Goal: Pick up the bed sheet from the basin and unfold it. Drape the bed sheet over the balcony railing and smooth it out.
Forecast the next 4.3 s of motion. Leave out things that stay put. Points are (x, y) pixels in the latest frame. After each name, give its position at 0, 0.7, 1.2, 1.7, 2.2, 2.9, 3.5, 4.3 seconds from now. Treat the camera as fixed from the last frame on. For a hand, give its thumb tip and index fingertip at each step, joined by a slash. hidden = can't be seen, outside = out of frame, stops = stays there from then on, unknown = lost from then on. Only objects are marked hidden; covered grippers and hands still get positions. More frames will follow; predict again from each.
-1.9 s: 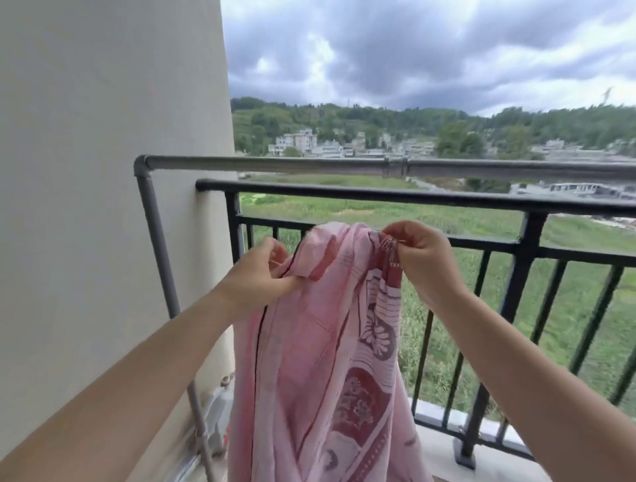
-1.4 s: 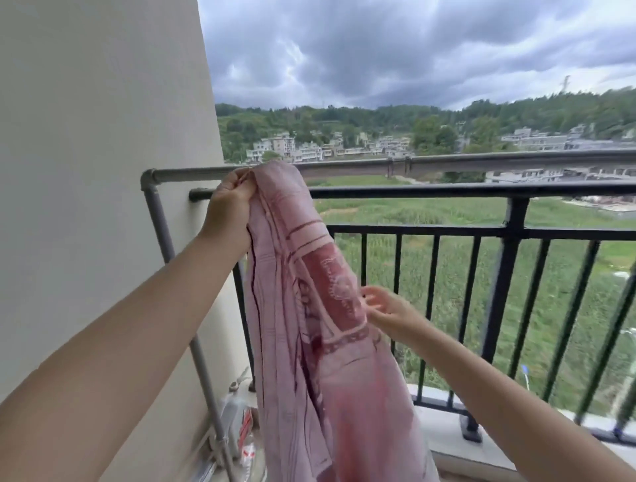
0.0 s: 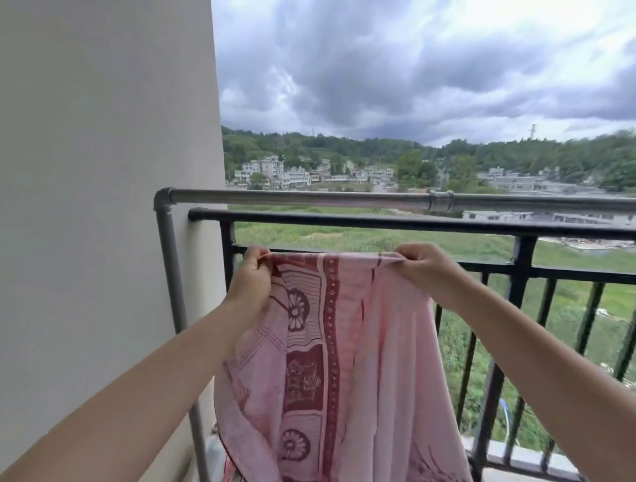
pink patterned bed sheet: (340, 368) (278, 382) (314, 377) (282, 411) (332, 403) (350, 387) (406, 334) (339, 188)
left hand: (263, 257)/(278, 256) (224, 233)/(237, 230) (268, 236)/(269, 238) (231, 266)/(218, 275) (279, 253)/(288, 261) (298, 211)/(289, 213) (261, 255)/(268, 251) (276, 109)/(266, 105)
right hand: (384, 261)/(387, 276) (316, 342)/(322, 354) (374, 356)/(370, 367) (313, 318)/(308, 334) (342, 293)/(349, 306) (412, 343)/(399, 362) (476, 191)/(472, 218) (470, 36)/(456, 45)

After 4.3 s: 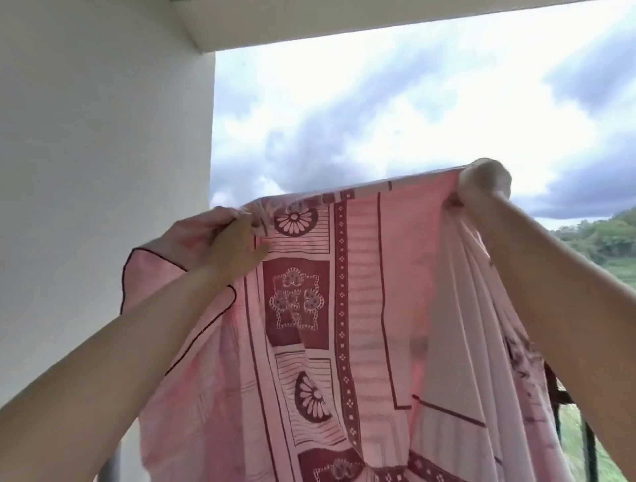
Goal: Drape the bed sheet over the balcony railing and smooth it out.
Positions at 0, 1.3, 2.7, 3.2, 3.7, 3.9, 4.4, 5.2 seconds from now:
pink patterned bed sheet: (348, 338) (326, 393) (295, 421) (264, 421) (270, 412) (257, 431) (298, 465) (467, 391)
left hand: (269, 236)/(259, 232) (282, 304)/(279, 309) (227, 313)/(234, 309) (131, 311)/(142, 313) (193, 301)/(203, 301) (275, 323)/(286, 299) (315, 327)/(319, 332) (425, 311)/(415, 315)
right hand: (467, 175)/(453, 182) (366, 311)/(380, 308) (312, 321)/(315, 322) (255, 322)/(270, 325) (286, 307)/(295, 312) (321, 269)/(314, 269) (440, 436)/(459, 441) (506, 212)/(499, 208)

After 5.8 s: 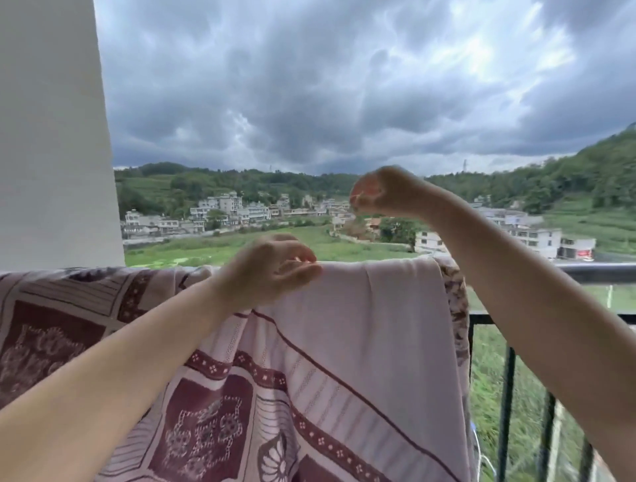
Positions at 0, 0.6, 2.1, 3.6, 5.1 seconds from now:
pink patterned bed sheet: (278, 373) (291, 410) (460, 406) outside outside
left hand: (331, 269)/(315, 264) (329, 269)/(327, 270) (497, 256)/(475, 272) outside outside
right hand: (353, 199)/(350, 198) (441, 381)/(439, 403) (625, 387)/(612, 362) outside outside

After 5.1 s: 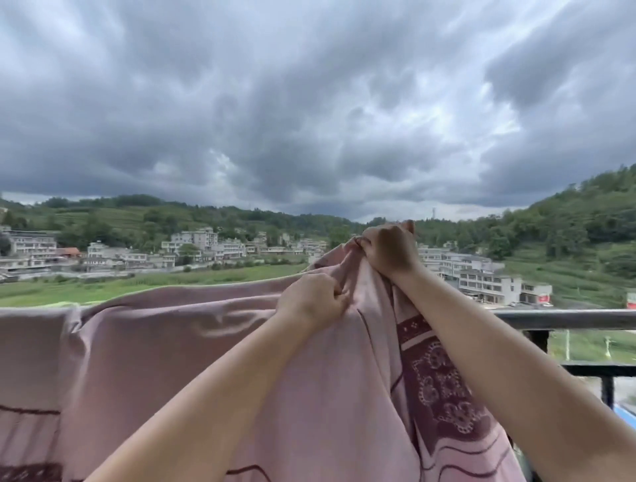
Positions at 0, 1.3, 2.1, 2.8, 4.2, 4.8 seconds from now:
pink patterned bed sheet: (288, 388) (472, 361) (527, 434) (577, 465) outside outside
left hand: (350, 294)/(338, 293) (453, 266)/(430, 251) (515, 303)/(484, 301) (516, 333)/(511, 324) (605, 286)/(583, 289) (604, 227)/(588, 225)
right hand: (362, 232)/(366, 241) (514, 189)/(504, 194) (586, 329)/(576, 313) outside outside outside/(624, 182)

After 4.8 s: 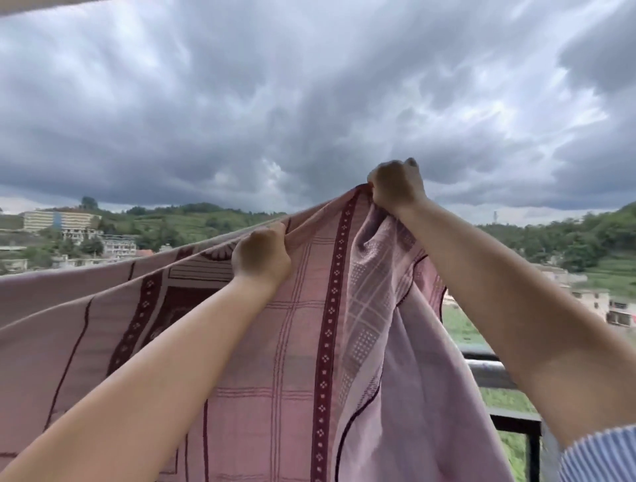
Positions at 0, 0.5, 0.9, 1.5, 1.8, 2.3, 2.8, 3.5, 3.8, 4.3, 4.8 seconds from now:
pink patterned bed sheet: (243, 368) (259, 467) outside outside outside outside outside outside outside outside outside
left hand: (275, 241)/(277, 237) (309, 296)/(307, 303) (322, 364)/(321, 340) (325, 358)/(319, 339) (327, 354)/(319, 348) (333, 354)/(329, 346) (436, 370)/(431, 339) (466, 363)/(405, 359) (474, 395)/(417, 336) outside/(502, 453) outside
right hand: (384, 180)/(377, 184) (388, 335)/(357, 316) (405, 344)/(406, 355) (406, 322)/(397, 329) (418, 360)/(359, 344) (521, 308)/(502, 307) (544, 372)/(500, 357) (538, 349)/(509, 331) (566, 399)/(531, 350) (539, 410)/(530, 414) (501, 446)/(492, 453)

